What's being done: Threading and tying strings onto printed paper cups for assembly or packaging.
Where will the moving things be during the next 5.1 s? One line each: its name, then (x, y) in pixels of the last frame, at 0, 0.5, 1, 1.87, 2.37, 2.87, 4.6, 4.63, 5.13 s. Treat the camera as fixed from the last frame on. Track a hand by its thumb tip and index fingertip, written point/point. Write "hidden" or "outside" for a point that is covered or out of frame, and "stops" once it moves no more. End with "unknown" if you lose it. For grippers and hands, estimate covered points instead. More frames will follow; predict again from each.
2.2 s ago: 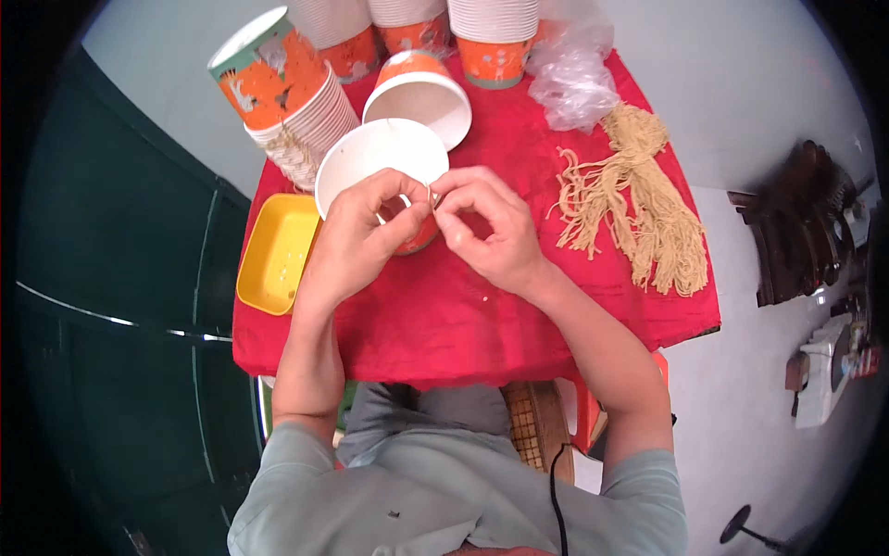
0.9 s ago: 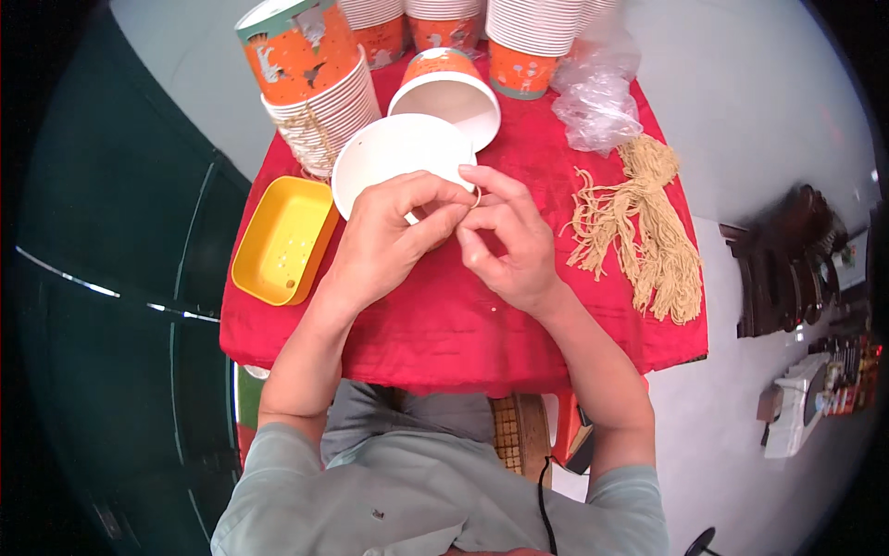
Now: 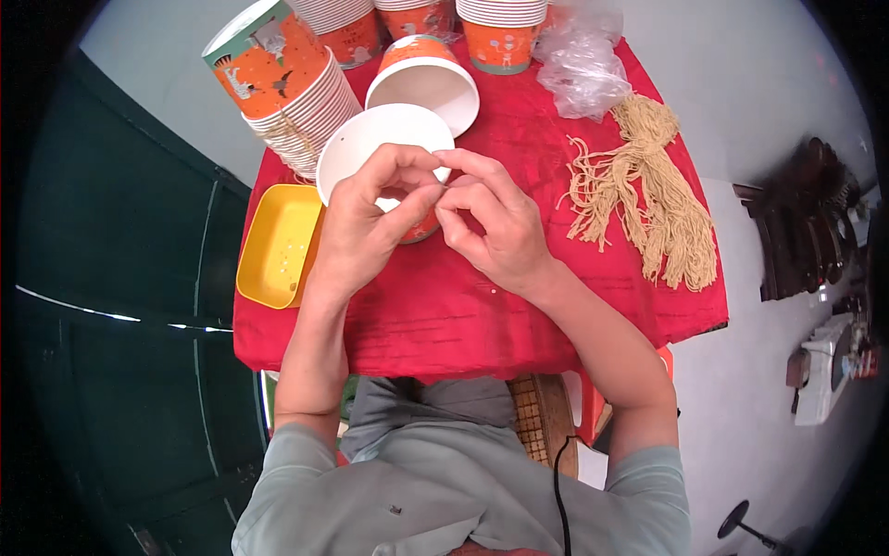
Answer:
left hand: (432, 190)/(431, 164) (423, 189)/(429, 164) (422, 198)/(424, 181) (437, 186)/(427, 185) (414, 183)/(415, 183) (429, 180)/(424, 175) (425, 179)/(424, 173) (424, 177)/(423, 172) (436, 188)/(431, 183)
right hand: (446, 209)/(453, 204) (446, 201)/(453, 192) (445, 203)/(449, 197) (468, 170)/(467, 161) (475, 163)/(465, 144) (461, 172)/(458, 155) (455, 176)/(439, 177) stops

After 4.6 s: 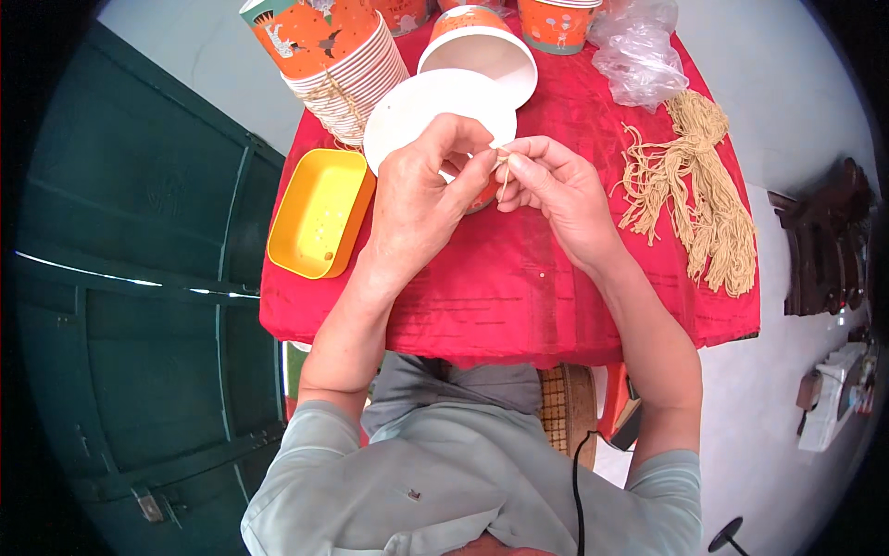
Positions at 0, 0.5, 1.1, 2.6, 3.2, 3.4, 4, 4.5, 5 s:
orange printed paper cup: (440, 131) (440, 131) (440, 131) (440, 131) (440, 131) (440, 131) (514, 179) (487, 197) (480, 199)
tan string: (503, 161) (509, 164) (515, 161) (530, 183) (529, 181) (562, 140) (535, 145) (502, 130) (495, 127)
left hand: (487, 154)/(486, 148) (498, 167)/(492, 160) (487, 170)/(479, 172) (514, 199)/(509, 188) (475, 176)/(487, 176) (452, 165)/(459, 166) (477, 192)/(469, 192) (434, 139)/(441, 149) (407, 112)/(416, 129)
right hand: (519, 156)/(500, 154) (521, 155)/(501, 150) (549, 161)/(539, 139) (543, 151)/(532, 136) (591, 207)/(551, 178) (672, 128)/(647, 95) (615, 104)/(598, 86) (577, 149)/(567, 148) (569, 138)/(560, 128)

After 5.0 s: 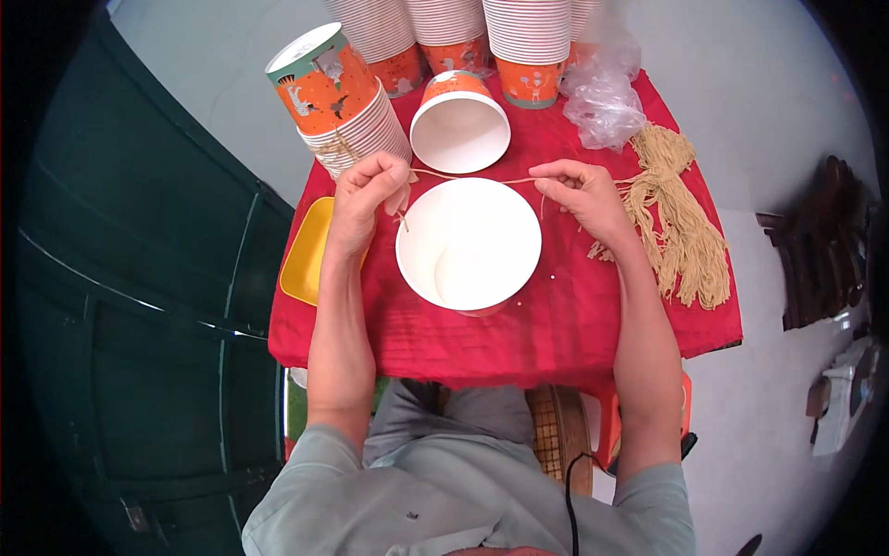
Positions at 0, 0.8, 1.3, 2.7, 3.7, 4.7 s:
orange printed paper cup: (469, 246) (453, 244) (465, 222) (539, 297) stops
tan string: (472, 178) (459, 172) (518, 167) (534, 211) (531, 212) (553, 214)
left hand: (400, 167)/(407, 181) (356, 196)/(359, 186) (526, 263)/(513, 241) (503, 236)/(512, 207) (505, 236)/(519, 214) (498, 231)/(524, 226)
right hand: (537, 183)/(531, 176) (544, 169)/(528, 157) (568, 169)/(553, 151) (542, 200)/(548, 175) (539, 203)/(545, 180) (524, 214)/(520, 200)

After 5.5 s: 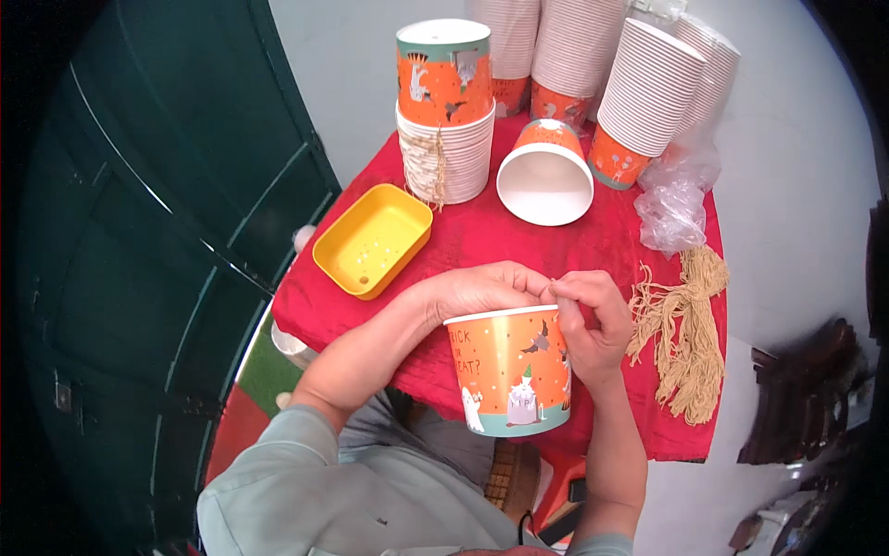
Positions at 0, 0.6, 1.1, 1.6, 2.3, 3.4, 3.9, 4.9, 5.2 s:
orange printed paper cup: (510, 368) (513, 290) (509, 273) (501, 278) (491, 278) (496, 278) (495, 278) (501, 262) (497, 265)
tan string: hidden hidden (562, 243) (556, 263) (551, 272) (560, 264) (554, 273) (561, 288) (557, 271)
left hand: (548, 310)/(554, 316) (548, 289)/(549, 273) (556, 263)/(548, 253) (548, 279)/(546, 272) (543, 300)/(540, 304) (555, 277)/(541, 280) (546, 279)/(562, 259) (543, 303)/(545, 282) (545, 274)/(542, 271)
right hand: (561, 298)/(560, 288) (573, 279)/(594, 260) (562, 250)/(559, 241) (563, 268)/(560, 257) (561, 280)/(558, 265) (561, 287)/(566, 266) (556, 289)/(562, 256) (569, 288)/(576, 270) (564, 278)/(569, 252)

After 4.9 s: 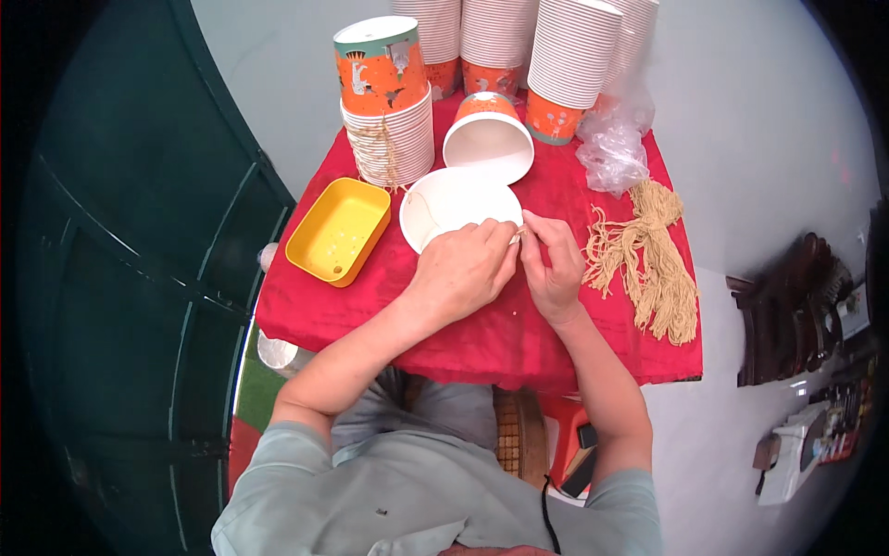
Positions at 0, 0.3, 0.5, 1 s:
left hand: (506, 249)/(504, 230) (502, 222)/(499, 221) stops

